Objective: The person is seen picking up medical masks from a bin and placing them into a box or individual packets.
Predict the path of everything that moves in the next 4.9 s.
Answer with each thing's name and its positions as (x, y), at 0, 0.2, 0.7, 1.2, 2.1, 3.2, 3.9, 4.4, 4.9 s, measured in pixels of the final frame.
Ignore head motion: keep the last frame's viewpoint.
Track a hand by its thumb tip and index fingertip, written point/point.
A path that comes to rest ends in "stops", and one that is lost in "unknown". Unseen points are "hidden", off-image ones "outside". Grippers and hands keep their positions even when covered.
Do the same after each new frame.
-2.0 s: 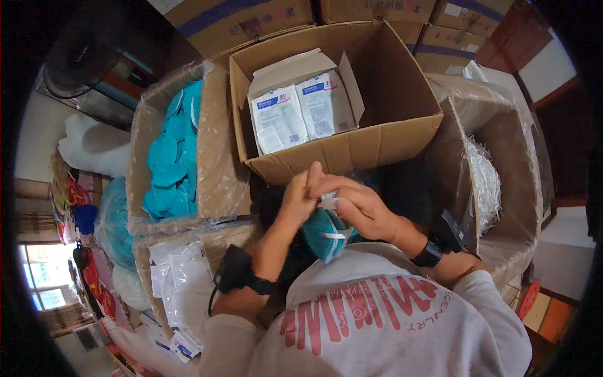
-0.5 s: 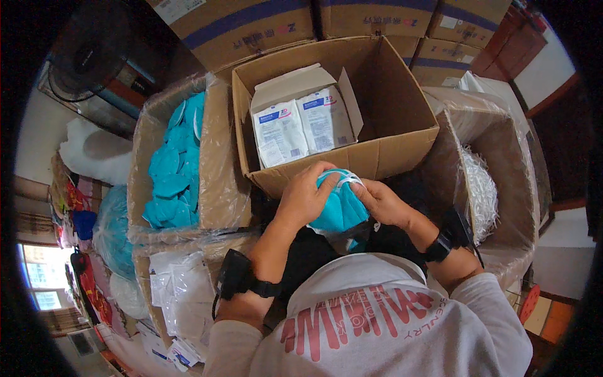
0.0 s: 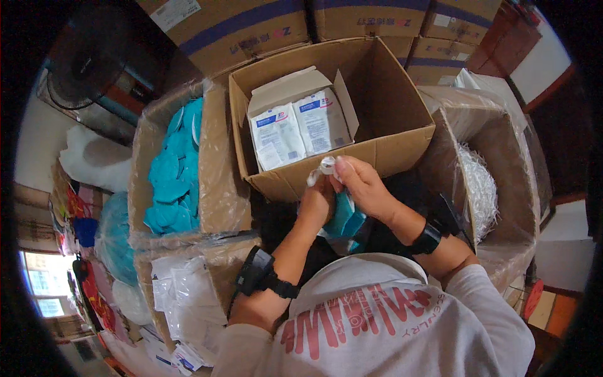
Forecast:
teal folded masks: (344, 217) (332, 214) (306, 165) (157, 183) hidden hidden hidden hidden hidden
bunch of white elastic straps: (324, 168) (313, 175) (448, 172) (498, 173) hidden hidden hidden hidden hidden
white and blue mask packets: (321, 123) (321, 123) (321, 123) (321, 123) (318, 120) (310, 110) (348, 149) (327, 228) (325, 257)
left hand: (325, 177)/(334, 182) (317, 175)/(322, 176) (278, 145)/(286, 156) (132, 189)/(137, 190) (315, 150)/(305, 133) (306, 144)/(297, 134) (329, 151)/(322, 128) (344, 212)/(337, 208) (347, 219)/(343, 228)
right hand: (340, 164)/(335, 181) (330, 164)/(320, 185) (325, 252)/(329, 258) (519, 159)/(512, 159) (321, 121)/(334, 115) (321, 123)/(326, 110) (387, 140)/(393, 113) (364, 216)/(367, 211) (355, 228)/(367, 218)

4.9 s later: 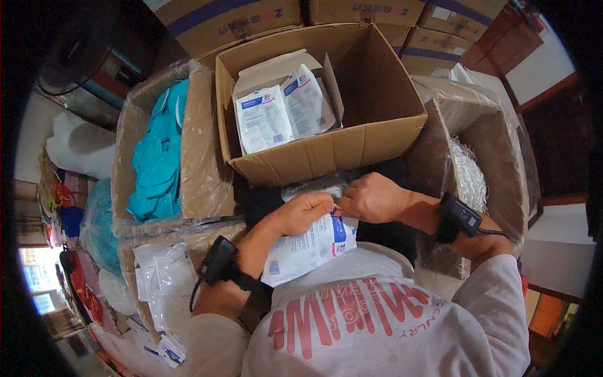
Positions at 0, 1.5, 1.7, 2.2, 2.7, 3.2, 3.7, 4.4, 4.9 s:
white and blue mask packets: (309, 245) (302, 246) (304, 233) (301, 231) (294, 239) (285, 228) (174, 288) (167, 283) hidden
teal folded masks: hidden hidden (306, 214) (319, 220) (312, 222) (351, 128) (402, 114) (333, 150) (323, 179)
bunch of white elastic straps: hidden hidden hidden hidden hidden hidden hidden (359, 132) (328, 152)
left hand: (333, 206)/(328, 215) (311, 197)/(313, 205) (294, 181)/(297, 188) (297, 178)/(296, 181) (293, 183)/(292, 186) (250, 181)/(256, 187) (189, 276)/(183, 271) (180, 276)/(183, 277) (302, 203)/(306, 193)
right hand: (341, 216)/(354, 205) (329, 249)/(334, 240) (335, 258)/(346, 246) (325, 217)/(333, 191) (315, 228)/(314, 209) (374, 141)/(372, 132) (419, 133)/(419, 126) (361, 157)/(359, 142) (346, 197)/(349, 176)

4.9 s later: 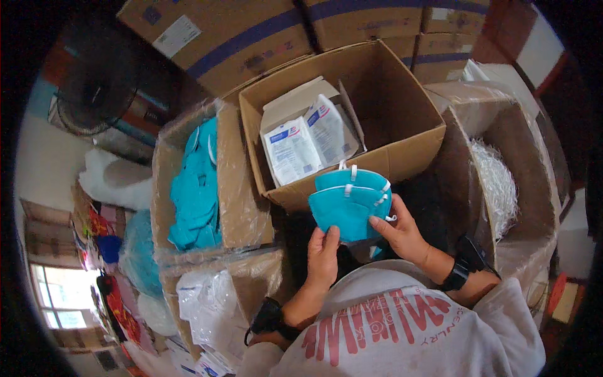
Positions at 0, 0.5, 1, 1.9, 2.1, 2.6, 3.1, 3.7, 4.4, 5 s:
teal folded masks: (351, 205) (377, 205) (382, 206) (351, 209) (350, 214) (338, 214) (344, 213) (274, 223) (327, 280) (326, 289)
bunch of white elastic straps: (352, 179) (355, 176) (369, 183) (354, 170) (349, 167) (347, 170) (352, 173) (336, 209) (348, 253) (346, 262)
left hand: (333, 229)/(337, 219) (363, 196)/(364, 192) (372, 224)/(370, 218) (318, 201)/(313, 178) (322, 206)/(323, 190) (327, 207)/(323, 201) (341, 189)/(337, 170) (274, 177)/(275, 182) (352, 258)/(347, 254) (380, 304)/(377, 301)
right hand: (372, 220)/(375, 199) (387, 228)/(378, 230) (387, 236)/(381, 236) (373, 200)/(373, 194) (361, 196)/(370, 185) (359, 203)/(358, 184) (351, 201)/(353, 196) (389, 212)/(388, 222) (358, 263)/(361, 262) (422, 292)/(425, 295)

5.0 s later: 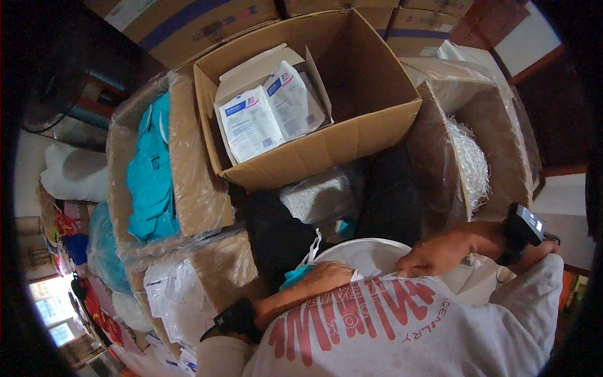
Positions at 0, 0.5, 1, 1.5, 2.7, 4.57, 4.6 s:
teal folded masks: (296, 277) (301, 280) (305, 249) (255, 222) (233, 206) (200, 224) (205, 225)
bunch of white elastic straps: (315, 247) (311, 253) (294, 182) (282, 229) (279, 208) (268, 221) (271, 221)
left hand: (356, 290)/(351, 286) (355, 293)/(346, 291) (276, 190)/(284, 213) (209, 151)/(218, 179) (189, 148)/(195, 168) (186, 176)/(188, 183) (196, 180)/(195, 184)
right hand: (403, 279)/(404, 280) (433, 281)/(428, 287) (398, 180)/(403, 203) (300, 208)/(301, 240) (321, 221)/(319, 228) (312, 218)/(317, 226) (315, 216)/(320, 224)

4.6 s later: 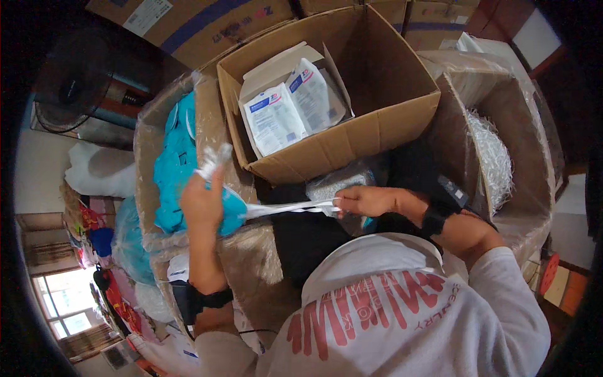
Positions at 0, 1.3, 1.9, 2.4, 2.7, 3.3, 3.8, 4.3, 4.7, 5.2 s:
teal folded masks: (229, 211) (309, 275) (298, 255) (304, 230) (330, 234) (307, 176) (315, 175) (227, 161) (167, 183) hidden
bunch of white elastic straps: (292, 208) (350, 265) (323, 226) (324, 214) (317, 193) (301, 147) (325, 143) (375, 143) hidden hidden
left hand: (221, 169)/(220, 173) (356, 271)/(360, 267) (330, 230)/(315, 217) (311, 183)/(307, 193) (320, 165)/(326, 187) (252, 136)/(277, 146) (270, 143)/(291, 145) (177, 167)/(196, 152) (135, 184)/(141, 191) (311, 133)/(307, 120)
right hand: (335, 204)/(341, 213) (423, 269)/(428, 268) (353, 197)/(353, 191) (332, 222)/(335, 224) (308, 215)/(312, 219) (312, 126)/(299, 145) (319, 163)/(312, 165) (398, 157)/(390, 160) (508, 150)/(512, 145) (312, 102)/(326, 95)

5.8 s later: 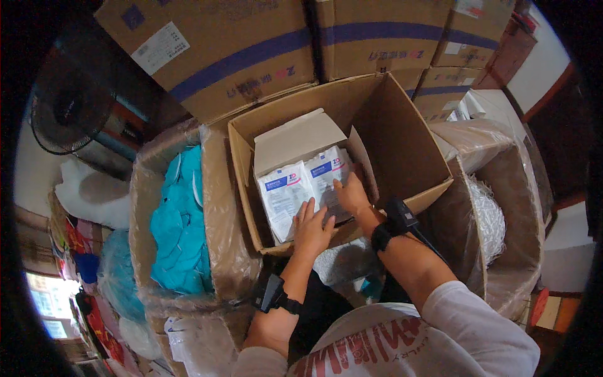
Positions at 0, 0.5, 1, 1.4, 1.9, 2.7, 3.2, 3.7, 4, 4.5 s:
white and blue mask packets: (330, 178) (324, 177) (345, 182) (369, 267) (362, 313) (335, 314) (367, 303) (350, 315) (336, 315) (184, 334)
teal folded masks: hidden hidden hidden hidden hidden (343, 297) (371, 282) (361, 296) (348, 293) (456, 160)
left hand: (332, 220)/(324, 208) (328, 223)/(323, 210) (303, 193)/(300, 184) (359, 248)/(357, 236) (379, 298)/(370, 294) (325, 267)/(328, 274) (339, 262)/(337, 259) (329, 276)/(330, 272) (314, 278)/(313, 274) (151, 344)/(150, 339)
right hand: (336, 181)/(349, 173) (335, 187)/(341, 166) (366, 184)/(362, 176) (414, 253)/(420, 217) (384, 305)/(387, 293) (365, 328)/(370, 319) (390, 305)/(394, 283) (366, 313)/(355, 292) (353, 304)/(347, 290) (475, 187)/(467, 180)

